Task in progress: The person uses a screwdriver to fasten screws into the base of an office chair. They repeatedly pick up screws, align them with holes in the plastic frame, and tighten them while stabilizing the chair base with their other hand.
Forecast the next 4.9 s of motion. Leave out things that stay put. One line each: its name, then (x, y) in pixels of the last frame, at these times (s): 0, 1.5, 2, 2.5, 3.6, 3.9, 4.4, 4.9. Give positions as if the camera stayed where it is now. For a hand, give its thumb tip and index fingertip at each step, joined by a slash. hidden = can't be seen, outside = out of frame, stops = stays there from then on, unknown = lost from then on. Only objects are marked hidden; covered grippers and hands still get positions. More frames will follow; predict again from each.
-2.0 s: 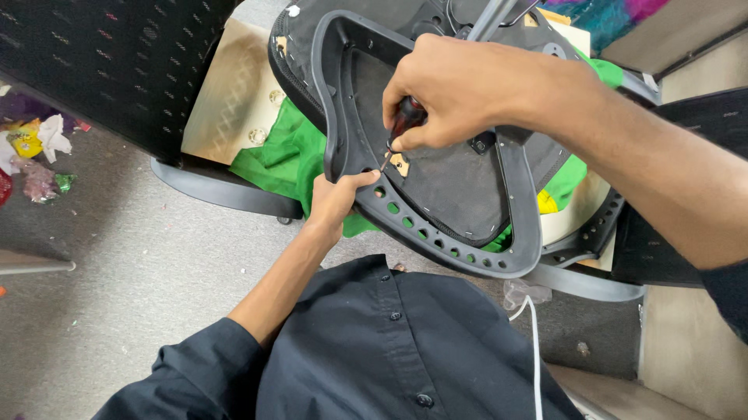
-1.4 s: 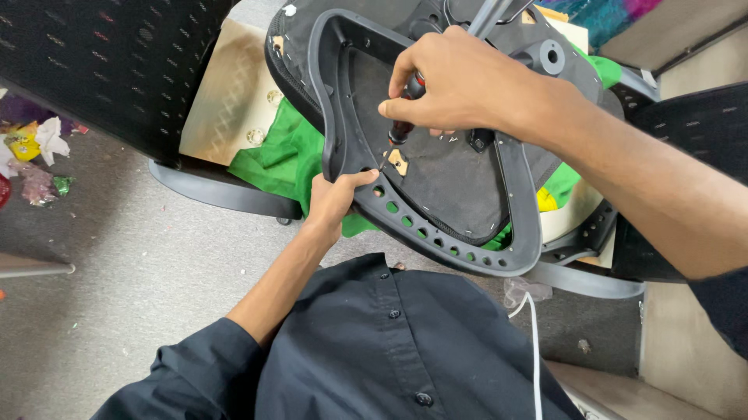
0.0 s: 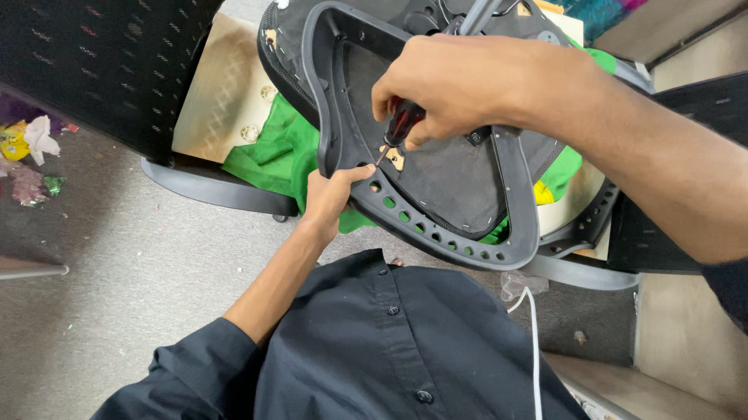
red and black screwdriver: (402, 121) (401, 101) (398, 102) (406, 109) (405, 118) (398, 113) (394, 125) (396, 114)
right hand: (418, 139)/(398, 112) (397, 118)/(402, 99) (382, 121)/(390, 91) (403, 125)/(399, 99) (411, 141)/(418, 112) (403, 135)/(439, 122) (396, 139)/(422, 107) (394, 134)/(407, 112)

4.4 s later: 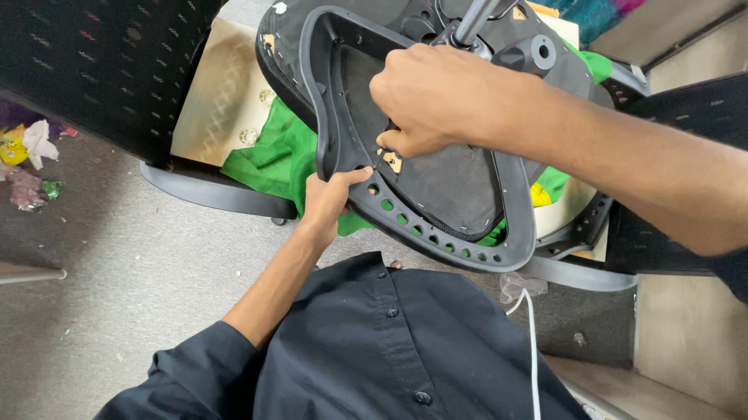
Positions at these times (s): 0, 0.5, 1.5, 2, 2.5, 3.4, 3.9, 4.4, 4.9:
red and black screwdriver: (392, 128) (393, 117) (396, 146) (395, 128) (392, 123) (404, 122) (399, 122) (402, 132) (409, 131)
left hand: (366, 172)/(352, 168) (365, 173)/(360, 168) (365, 172)/(340, 170) (364, 173)/(357, 171) (362, 169)/(366, 171) (362, 172)/(351, 173) (362, 173)/(358, 172) (362, 175)/(364, 176) (358, 176)/(356, 183)
right hand: (394, 142)/(419, 110) (391, 137)/(404, 115) (399, 142)/(414, 124) (408, 138)/(387, 127) (413, 127)/(396, 117) (393, 143)/(379, 105) (408, 132)/(405, 129) (402, 122)/(406, 117) (419, 153)/(394, 126)

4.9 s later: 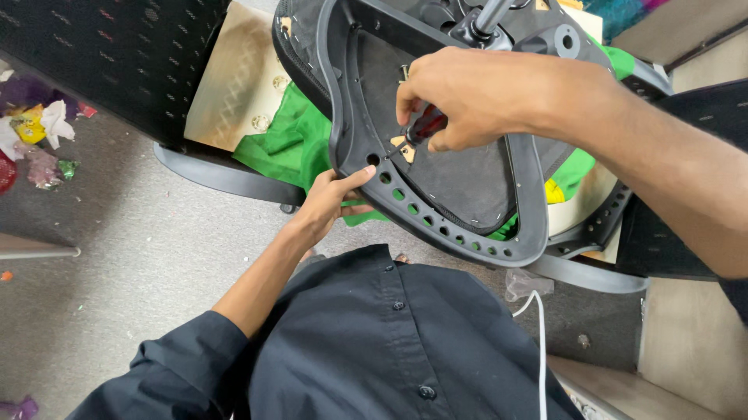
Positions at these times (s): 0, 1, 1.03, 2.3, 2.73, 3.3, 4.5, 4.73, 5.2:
red and black screwdriver: (425, 124) (418, 101) (420, 100) (403, 94) (403, 96) (413, 97) (413, 66) (407, 61) (393, 68)
left hand: (370, 169)/(366, 176) (369, 161)/(341, 183) (367, 160)/(348, 181) (363, 173)/(374, 174) (358, 179)/(361, 173) (385, 174)/(377, 161) (383, 148)/(377, 145) stops
right hand: (435, 146)/(410, 118) (406, 118)/(401, 83) (409, 119)/(403, 80) (394, 116)/(400, 88) (384, 116)/(388, 81) (381, 107)/(414, 93) (379, 45)/(403, 75) (384, 34)/(394, 74) (348, 71)/(384, 94)

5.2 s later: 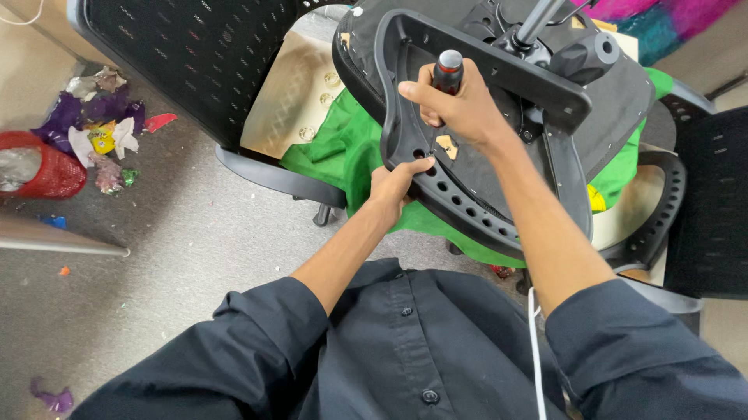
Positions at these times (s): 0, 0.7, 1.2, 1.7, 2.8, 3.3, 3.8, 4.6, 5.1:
red and black screwdriver: (445, 86) (457, 82) (455, 70) (453, 88) (444, 75) (439, 82) (461, 77) (453, 84) (454, 77)
right hand: (404, 90)/(435, 110) (427, 77)/(443, 97) (430, 62)/(447, 84) (415, 86)/(456, 103) (410, 65)/(428, 92) (404, 87)/(427, 105) (441, 64)/(453, 98) (420, 78)/(452, 101) (422, 62)/(443, 89)

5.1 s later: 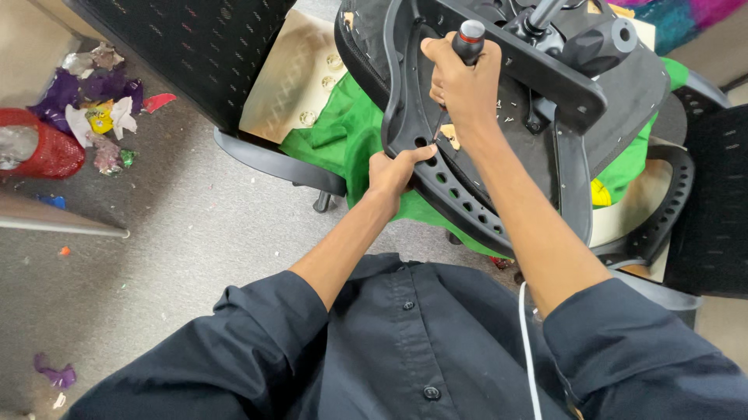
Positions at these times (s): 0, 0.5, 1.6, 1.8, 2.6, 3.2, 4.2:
red and black screwdriver: (462, 61) (455, 77) (458, 85) (456, 75) (451, 75) (459, 67) (470, 70)
right hand: (430, 45)/(450, 73) (418, 64)/(457, 89) (426, 77)/(452, 95) (426, 73)/(466, 88) (410, 57)/(443, 84) (430, 47)/(460, 72) (438, 58)/(473, 78)

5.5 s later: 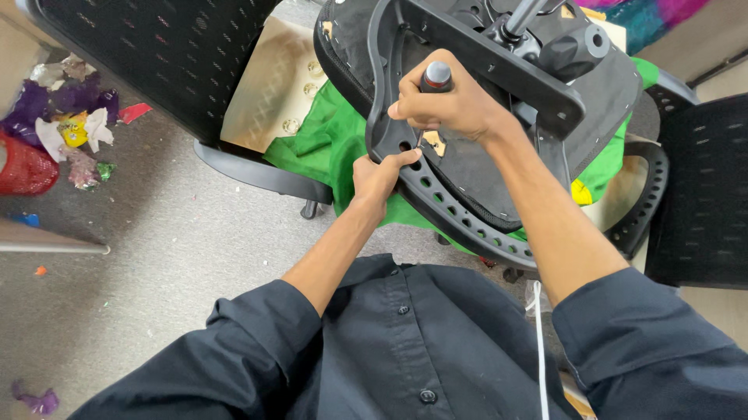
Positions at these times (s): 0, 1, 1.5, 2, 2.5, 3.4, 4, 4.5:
red and black screwdriver: (430, 98) (430, 100) (445, 89) (440, 100) (444, 90) (530, 122) (559, 159) (562, 151)
left hand: (415, 155)/(406, 156) (411, 162)/(401, 164) (409, 160)/(400, 163) (408, 160)/(399, 158) (406, 169)/(397, 159) (430, 160)/(430, 125) (461, 133)/(455, 129) (441, 132)/(445, 126)
right hand: (398, 114)/(438, 118) (393, 114)/(413, 127) (417, 70)/(423, 93) (396, 91)/(415, 108) (412, 61)/(439, 101) (553, 69)/(549, 112) (585, 115)/(582, 151) (636, 139)/(574, 141)

